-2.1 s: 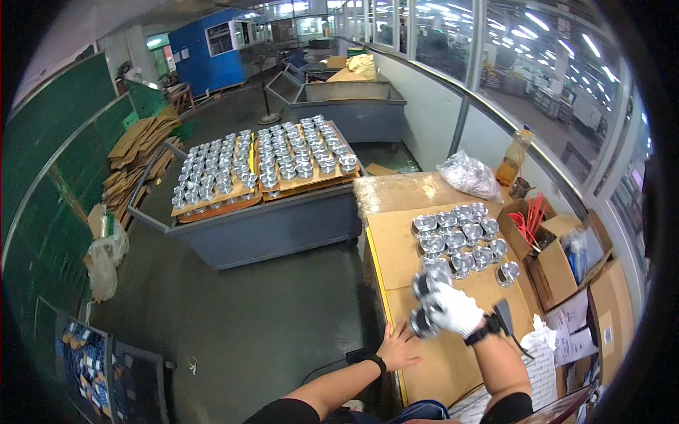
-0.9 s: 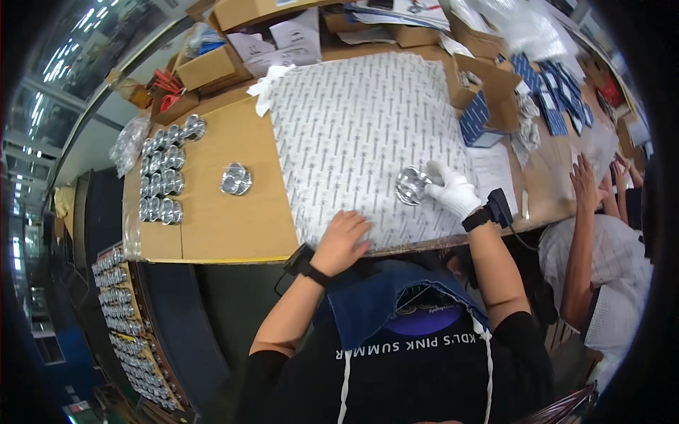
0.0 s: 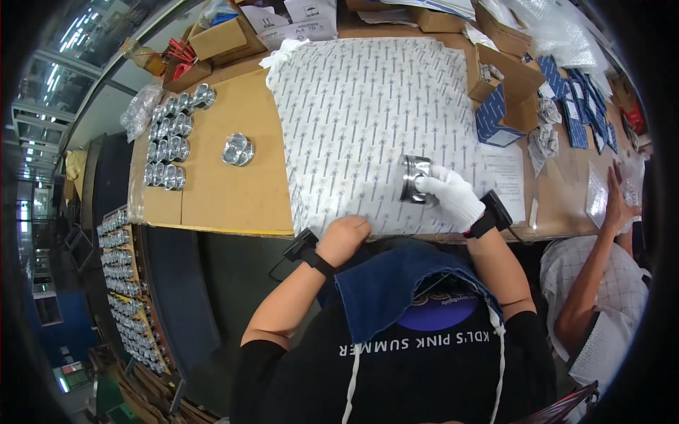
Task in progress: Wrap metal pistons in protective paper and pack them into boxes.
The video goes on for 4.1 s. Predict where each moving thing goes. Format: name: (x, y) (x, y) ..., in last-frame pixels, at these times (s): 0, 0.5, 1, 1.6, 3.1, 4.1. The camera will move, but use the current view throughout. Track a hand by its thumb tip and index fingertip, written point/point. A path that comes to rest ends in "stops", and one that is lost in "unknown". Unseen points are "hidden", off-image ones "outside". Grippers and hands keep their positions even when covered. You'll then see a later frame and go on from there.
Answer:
metal piston: (416, 180) (393, 200) (388, 179) (385, 163) (401, 154) (424, 185)
printed wrapping paper sheet: (377, 138) (374, 139) (372, 145) (380, 142) (401, 153) (412, 191)
left hand: (363, 236)/(366, 230) (361, 230)/(364, 225) (388, 183)/(373, 152) (390, 162)/(365, 138) (374, 169)/(374, 132) (405, 190)/(405, 187)
right hand: (419, 183)/(413, 183) (396, 200)/(399, 202) (406, 206)/(404, 194) (394, 184)/(390, 144) (427, 152)/(412, 136) (428, 211)/(425, 167)

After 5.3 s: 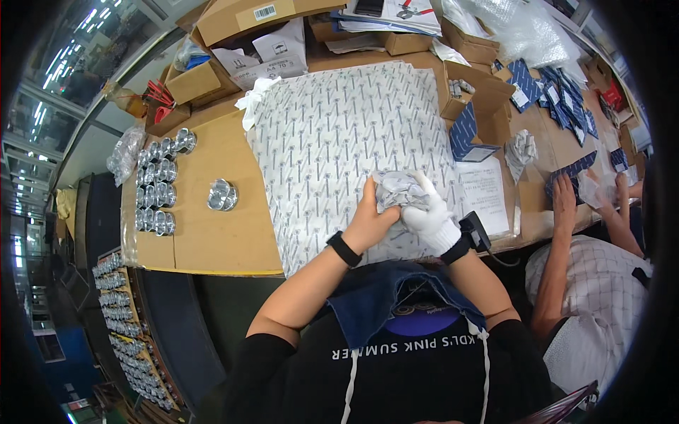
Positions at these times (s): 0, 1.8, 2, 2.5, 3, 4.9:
metal piston: (400, 192) (486, 177) (486, 177) (486, 177) (484, 168) hidden
printed wrapping paper sheet: (400, 192) (486, 177) (486, 177) (486, 177) (484, 168) hidden
right hand: (403, 203)/(404, 173) (491, 101)/(490, 92) (468, 105)/(469, 100) (484, 92)/(489, 92) (492, 166)/(496, 149) (521, 133)/(532, 117)

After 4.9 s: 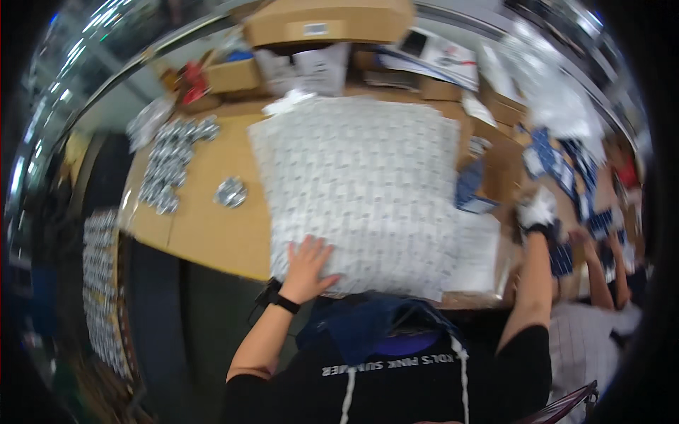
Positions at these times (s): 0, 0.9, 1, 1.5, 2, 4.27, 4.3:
metal piston: (230, 192) (235, 193) (237, 187) (328, 216) (370, 264) (376, 208) (377, 207)
printed wrapping paper sheet: (361, 196) (361, 196) (361, 196) (361, 196) (365, 196) (376, 207) (377, 207)
left hand: (335, 275)/(327, 243) (338, 283)/(342, 257) (338, 283)/(343, 257) (323, 275)/(330, 266) (339, 281)/(339, 275) (350, 225)/(357, 181) (351, 223)/(357, 179)
right hand: (530, 200)/(544, 187) (241, 188)/(233, 178) (239, 190)/(239, 184) (330, 210)/(328, 209) (376, 267)/(374, 267) (397, 222)/(399, 187) (400, 220)/(401, 187)

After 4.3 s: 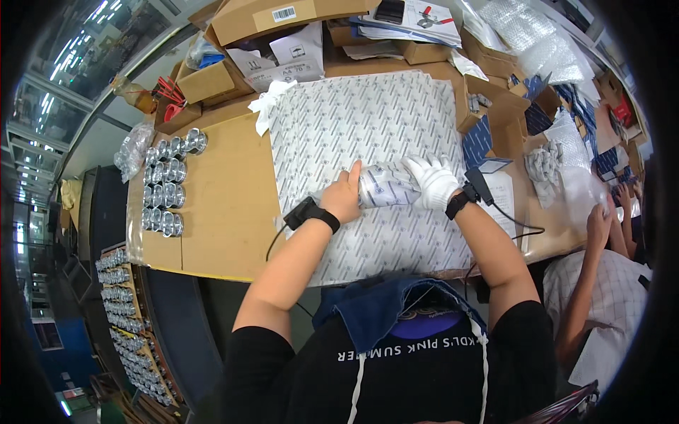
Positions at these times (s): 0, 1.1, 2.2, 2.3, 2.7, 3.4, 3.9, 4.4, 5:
metal piston: (384, 185) (403, 208) (429, 230) (430, 244) (417, 249) (411, 213) (425, 208) (489, 210) (524, 176)
printed wrapping paper sheet: (382, 184) (399, 207) (411, 241) (412, 251) (406, 258) (410, 212) (424, 207) (489, 210) (524, 176)
left hand: (361, 208)/(357, 162) (381, 208)/(389, 182) (388, 234)/(396, 230) (388, 238)/(403, 235) (395, 220)/(410, 222) (409, 229)/(401, 187) (415, 223)/(413, 202) (414, 226)/(402, 200) (467, 206)/(467, 165)
right hand: (410, 194)/(404, 160) (413, 190)/(396, 180) (435, 254)/(427, 203) (436, 267)/(423, 214) (420, 267)/(405, 240) (412, 229)/(416, 186) (428, 217)/(434, 186) (481, 210)/(485, 193) (518, 140)/(529, 129)

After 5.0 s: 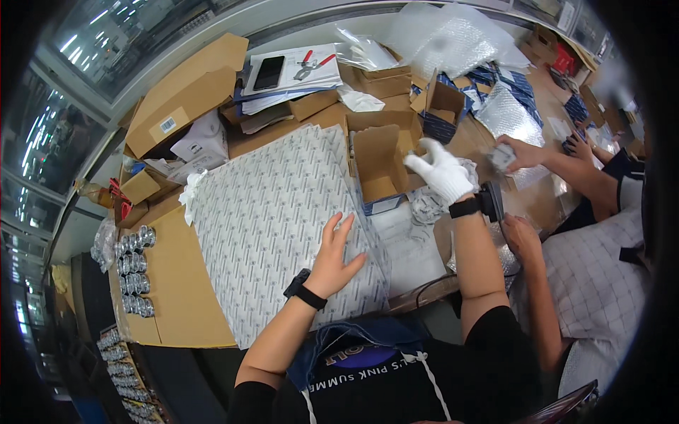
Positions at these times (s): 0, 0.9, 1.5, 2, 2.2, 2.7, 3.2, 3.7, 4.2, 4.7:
metal piston: (426, 205) (426, 205) (426, 205) (421, 205) (425, 210) (421, 213) (425, 220) hidden hidden hidden
printed wrapping paper sheet: (426, 205) (426, 205) (426, 205) (421, 205) (425, 210) (421, 213) (425, 220) hidden hidden hidden
open blue cardboard box: (379, 172) (329, 180) (334, 177) stops
left hand: (362, 257)/(350, 218) (324, 218)/(312, 198) (321, 258)/(297, 228) (301, 282)/(279, 254) (296, 287)/(275, 262) (292, 298)/(272, 273) (279, 321)/(270, 308) (357, 371)/(352, 336) (236, 366)/(225, 339) (250, 380)/(247, 377)
right hand: (413, 166)/(429, 145) (405, 156)/(405, 151) (427, 190)/(430, 179) (413, 193)/(416, 183) (424, 193)/(424, 177) (411, 215)/(408, 188) (337, 283)/(335, 273) (301, 322)/(298, 312) (213, 316)/(206, 307) (166, 284)/(152, 278)

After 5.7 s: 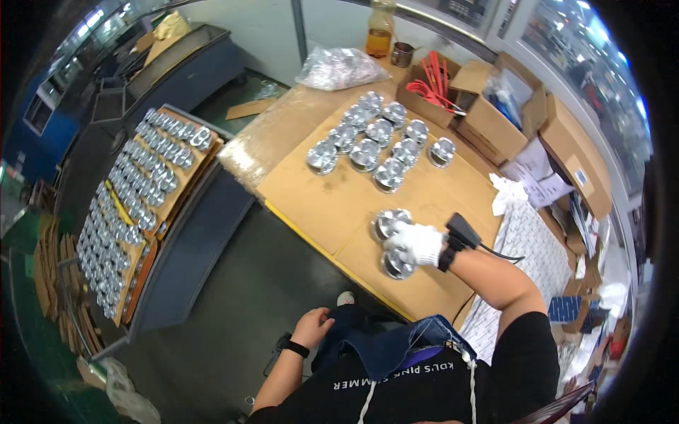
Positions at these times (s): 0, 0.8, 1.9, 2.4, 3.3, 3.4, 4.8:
metal piston: (398, 262) (481, 286) (521, 336) (512, 351) (507, 329) stops
metal piston: (388, 225) (490, 222) stops
printed wrapping paper sheet: (525, 260) (525, 260) (525, 260) (529, 312) (507, 309) (507, 309) (506, 330)
left hand: (333, 322)/(328, 311) (362, 309)/(363, 297) (462, 358)/(478, 350) (481, 364)/(486, 361) (516, 317)/(513, 302) (516, 315)/(513, 299) (502, 340)/(508, 308)
right hand: (402, 255)/(390, 248) (493, 285)/(492, 270) (516, 342)/(519, 342) (515, 354)/(512, 347) (518, 325)/(519, 318) (516, 327)/(519, 318) (510, 350)/(519, 323)

